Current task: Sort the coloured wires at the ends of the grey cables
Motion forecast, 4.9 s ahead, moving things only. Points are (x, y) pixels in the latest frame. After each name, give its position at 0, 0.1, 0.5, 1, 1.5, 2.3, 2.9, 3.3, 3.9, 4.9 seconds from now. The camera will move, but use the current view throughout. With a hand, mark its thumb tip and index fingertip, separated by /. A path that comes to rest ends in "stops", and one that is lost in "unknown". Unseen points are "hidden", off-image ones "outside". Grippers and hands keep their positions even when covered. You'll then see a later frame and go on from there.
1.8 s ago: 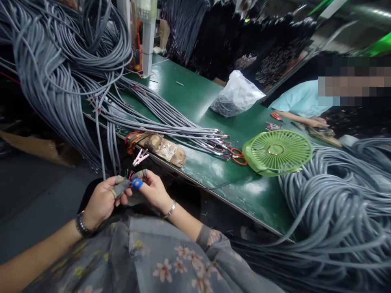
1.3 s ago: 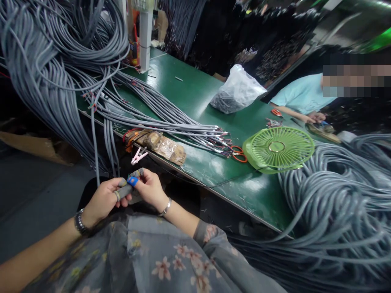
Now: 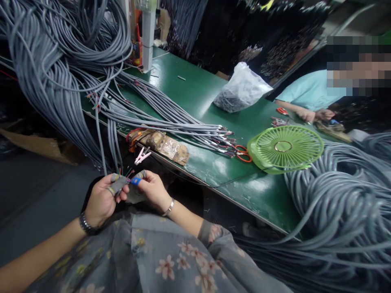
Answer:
left hand: (129, 182)/(123, 184) (127, 180)/(122, 182) (128, 181)/(121, 184) (127, 177)/(121, 181) (133, 176)/(127, 179) (130, 177)/(123, 181) (137, 176)/(129, 180) (136, 176)/(128, 181) (135, 175)/(127, 179) (132, 177)/(125, 182)
right hand: (126, 179)/(136, 183) (123, 184)/(135, 186) (124, 176)/(131, 178) (127, 178)/(136, 182) (144, 147)/(134, 160) (146, 142)/(136, 157) (141, 145)/(135, 154) (144, 143)/(136, 154) (146, 142)/(134, 154) (141, 147)/(137, 158)

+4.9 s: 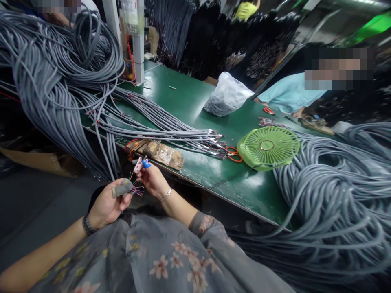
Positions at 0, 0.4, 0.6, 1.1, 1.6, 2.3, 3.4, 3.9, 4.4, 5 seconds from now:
grey cable with coloured wire ends: (131, 186) (132, 183) (133, 183) (132, 186) (132, 183) (129, 183) (134, 182) (131, 187) (132, 197) (135, 194)
left hand: (133, 185)/(127, 190) (135, 183)/(130, 186) (135, 183)/(129, 187) (136, 186)/(128, 191) (136, 183)/(128, 186) (133, 186)/(127, 188) (136, 184)/(132, 189) (135, 192)/(130, 196) (142, 201)/(138, 204) (144, 199)/(139, 204)
right hand: (139, 156)/(137, 166) (138, 153)/(137, 163) (138, 152)/(137, 164) (140, 158)/(139, 166) (141, 155)/(139, 164) (141, 156)/(139, 165) (142, 157)/(138, 165) (136, 176)/(135, 182) (129, 190)/(133, 189) (130, 186)/(137, 184)

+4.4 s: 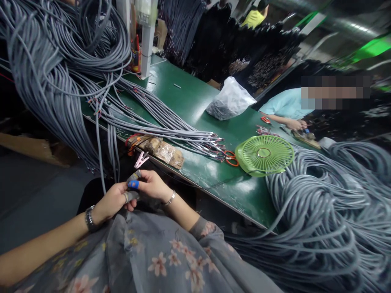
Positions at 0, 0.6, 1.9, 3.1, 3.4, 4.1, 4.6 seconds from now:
grey cable with coloured wire ends: (130, 191) (133, 189) (129, 177) (131, 175) (132, 174) (131, 178) (129, 181)
left hand: (140, 196)/(135, 199) (142, 195)/(136, 199) (134, 182)/(127, 182) (135, 176)/(129, 177) (138, 176)/(132, 177) (137, 184)/(131, 184) (137, 186)/(131, 187)
right hand: (128, 184)/(131, 184) (128, 181)/(135, 180) (146, 155)/(141, 166) (143, 149)/(136, 160) (141, 150)/(136, 158) (136, 168)/(135, 173) (127, 182)/(135, 179)

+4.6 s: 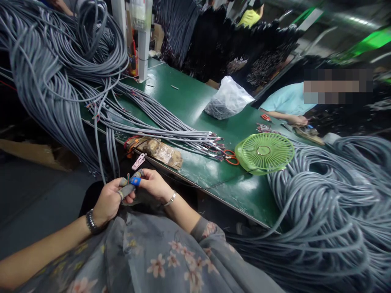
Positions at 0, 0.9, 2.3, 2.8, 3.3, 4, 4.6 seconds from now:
grey cable with coloured wire ends: (128, 183) (126, 177) (127, 179) (129, 174) (129, 175) (126, 180) (126, 176)
left hand: (136, 187)/(130, 189) (130, 181)/(123, 183) (134, 184)/(129, 186) (137, 178)/(132, 181) (136, 178)/(131, 183) (134, 186)/(129, 190) (133, 179)/(127, 183)
right hand: (126, 184)/(134, 181) (139, 153)/(134, 166) (142, 163)/(139, 175) (142, 149)/(134, 162) (146, 148)/(133, 163) (125, 179)/(131, 179) (142, 152)/(133, 165)

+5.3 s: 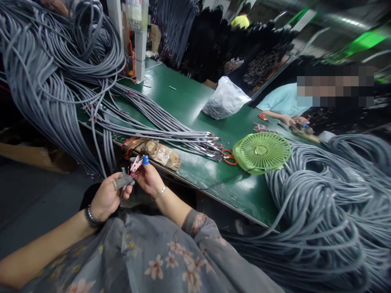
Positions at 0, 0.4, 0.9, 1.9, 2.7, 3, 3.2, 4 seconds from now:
grey cable with coloured wire ends: (127, 176) (126, 184) (127, 191) (128, 176) (123, 178) (125, 174) (126, 174) (127, 184)
left hand: (136, 179)/(129, 184) (135, 188)/(128, 192) (136, 199)/(133, 201) (137, 181)/(134, 183) (132, 183)/(126, 184) (135, 177)/(130, 179) (135, 178)/(131, 179) (136, 191)/(131, 194)
right hand: (142, 150)/(132, 161) (131, 175)/(133, 181) (124, 186)/(132, 188) (140, 151)/(133, 163) (142, 153)/(134, 164) (141, 150)/(133, 162) (141, 150)/(135, 161) (127, 183)/(130, 182)

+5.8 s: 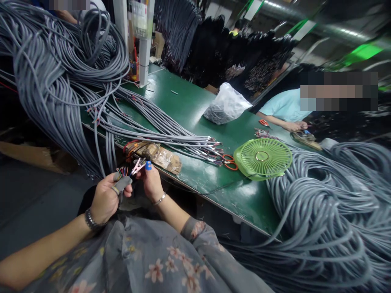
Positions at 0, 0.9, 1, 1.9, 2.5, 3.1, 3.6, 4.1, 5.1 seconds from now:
grey cable with coloured wire ends: (124, 176) (117, 193) (115, 203) (119, 197) (123, 197) (113, 197) (115, 194) (113, 179) (121, 180)
left hand: (133, 180)/(128, 181) (128, 188)/(123, 183) (113, 185)/(108, 184) (121, 210)/(130, 207) (126, 200)/(124, 199) (116, 199)/(114, 198) (120, 201)/(114, 194) (122, 184)/(112, 182) (128, 187)/(119, 185)
right hand: (144, 157)/(137, 168) (150, 165)/(145, 176) (153, 176)/(151, 181) (202, 193)/(198, 191) (202, 182)/(197, 180) (198, 180)/(194, 177) (197, 179)/(192, 176) (148, 173)/(145, 181) (143, 153)/(136, 163)

